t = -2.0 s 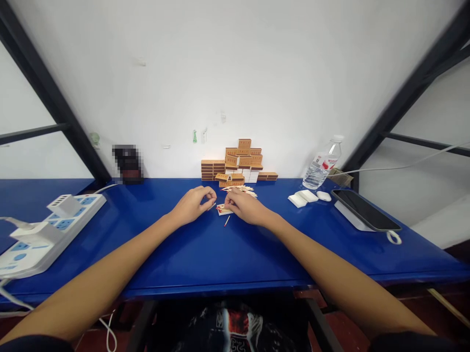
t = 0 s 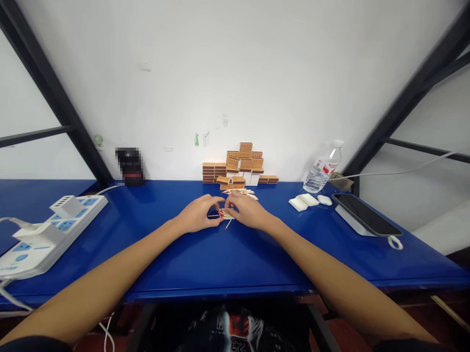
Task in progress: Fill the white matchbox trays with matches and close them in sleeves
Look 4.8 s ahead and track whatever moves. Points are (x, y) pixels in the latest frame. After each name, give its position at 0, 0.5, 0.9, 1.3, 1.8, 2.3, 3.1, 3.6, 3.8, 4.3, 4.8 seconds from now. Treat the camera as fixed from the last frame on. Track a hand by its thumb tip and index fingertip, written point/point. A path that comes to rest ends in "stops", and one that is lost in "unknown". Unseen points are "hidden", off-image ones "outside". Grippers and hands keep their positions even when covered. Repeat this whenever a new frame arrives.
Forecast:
red-tipped wooden match: (228, 224) (228, 224) (228, 224) (228, 224) (228, 224) (228, 224) (228, 209) hidden hidden hidden hidden
red-tipped wooden match: (213, 216) (213, 216) (213, 216) (213, 216) (213, 216) (213, 216) (214, 215) (216, 203) (222, 203) (226, 202) (231, 207)
left hand: (222, 219)/(227, 205) (221, 219)/(227, 204) (221, 219)/(228, 204) (222, 219)/(229, 204) (222, 220)/(228, 204) (222, 219)/(227, 201) (212, 217)/(210, 216) (214, 204)/(212, 206) (219, 202)/(217, 204) (224, 204)/(221, 205) (233, 210)/(227, 213)
right hand: (227, 209)/(227, 210) (228, 208)/(229, 210) (225, 212)/(225, 214) (225, 213)/(225, 216) (224, 213)/(224, 215) (228, 209)/(230, 211) (230, 209)/(231, 211) (229, 217)/(231, 217) (230, 211)/(232, 212) (234, 204)/(235, 206) (238, 203)/(240, 207)

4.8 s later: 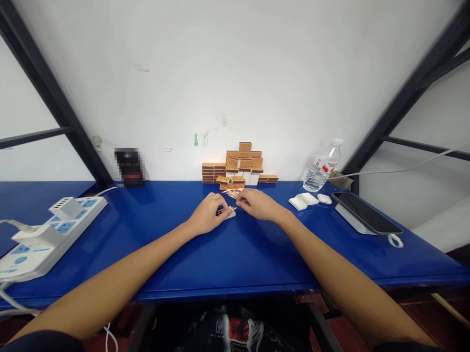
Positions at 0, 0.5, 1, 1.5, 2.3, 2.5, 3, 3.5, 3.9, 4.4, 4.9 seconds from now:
red-tipped wooden match: hidden hidden hidden hidden hidden hidden hidden hidden hidden (251, 197) (229, 206)
left hand: (233, 210)/(227, 213) (226, 221)/(221, 214) (225, 220)/(223, 214) stops
right hand: (238, 203)/(240, 207) (235, 210)/(241, 212) (233, 212)/(236, 214) (234, 210)/(237, 212) (230, 213)/(231, 214) (230, 213)/(230, 215) (230, 211)/(232, 213) (231, 208)/(231, 211) (253, 195)/(257, 197) (251, 200)/(256, 202) (232, 206)/(237, 209)

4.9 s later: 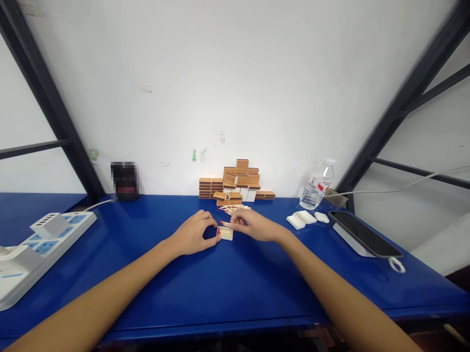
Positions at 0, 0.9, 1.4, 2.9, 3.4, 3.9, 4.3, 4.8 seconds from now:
white matchbox tray: (225, 233) (225, 232) (225, 232) (225, 231) (225, 231) (223, 224) (219, 218) (219, 216)
orange matchbox sleeve: (265, 193) (265, 193) (265, 193) (265, 193) (265, 193) (264, 191) (280, 179) (232, 212)
left hand: (220, 238)/(219, 230) (220, 238)/(221, 230) (220, 237)/(220, 230) (223, 236)/(224, 224) (223, 237)/(223, 229) (221, 229)/(219, 224) (217, 223)/(215, 218) (216, 222)/(214, 214)
right hand: (230, 225)/(235, 228) (229, 230)/(232, 233) (231, 226)/(232, 230) (249, 209)/(249, 212) (280, 192)/(280, 195) (271, 190)/(273, 195) (281, 180)/(279, 188) (234, 208)/(240, 217)

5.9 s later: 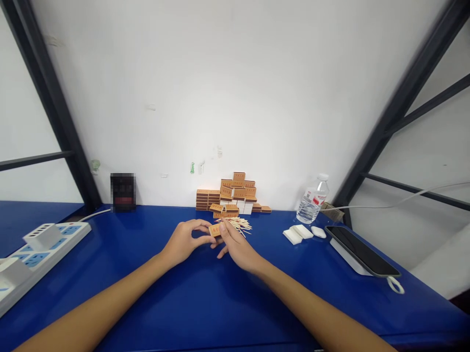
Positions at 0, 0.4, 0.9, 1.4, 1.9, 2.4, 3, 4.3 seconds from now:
orange matchbox sleeve: (216, 230) (214, 219) (210, 188) (204, 191) stops
white matchbox tray: (292, 237) (292, 237) (292, 237) (289, 238) (285, 238) (223, 255) (223, 253) (215, 240)
left hand: (216, 240)/(214, 229) (210, 225)/(209, 216) (209, 191)/(206, 191) (212, 196)/(211, 198) (204, 234)/(201, 238) (221, 264)/(221, 244) (220, 260)/(219, 251) (213, 246)/(210, 239)
right hand: (217, 226)/(213, 220) (224, 225)/(223, 220) (237, 217)/(241, 228) (261, 213)/(264, 216) (281, 239)/(288, 237) (226, 259)/(226, 249) (234, 227)/(239, 227) (242, 224)/(246, 230)

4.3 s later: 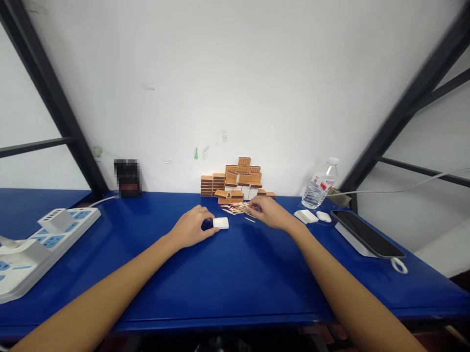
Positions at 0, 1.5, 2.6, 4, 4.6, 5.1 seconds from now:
small bunch of wooden matches: (245, 206) (223, 229) stops
left hand: (218, 229)/(215, 223) (223, 236)/(220, 228) stops
right hand: (246, 209)/(250, 214) (223, 228)/(226, 229) (227, 228)/(227, 230) (224, 224)/(226, 227) (227, 229)/(228, 229) (231, 232)/(230, 233)

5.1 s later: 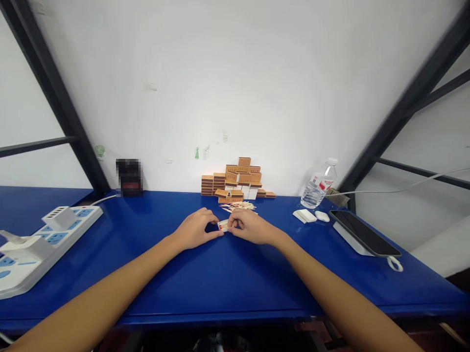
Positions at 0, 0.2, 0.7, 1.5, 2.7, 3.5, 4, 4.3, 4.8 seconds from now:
right hand: (231, 229)/(230, 231) (233, 226)/(232, 227) (224, 223)/(225, 225) (228, 220)/(229, 222) (252, 212)/(255, 215) (242, 217)/(242, 220) (259, 217)/(259, 221) (246, 215)/(248, 218) (252, 210)/(254, 212)

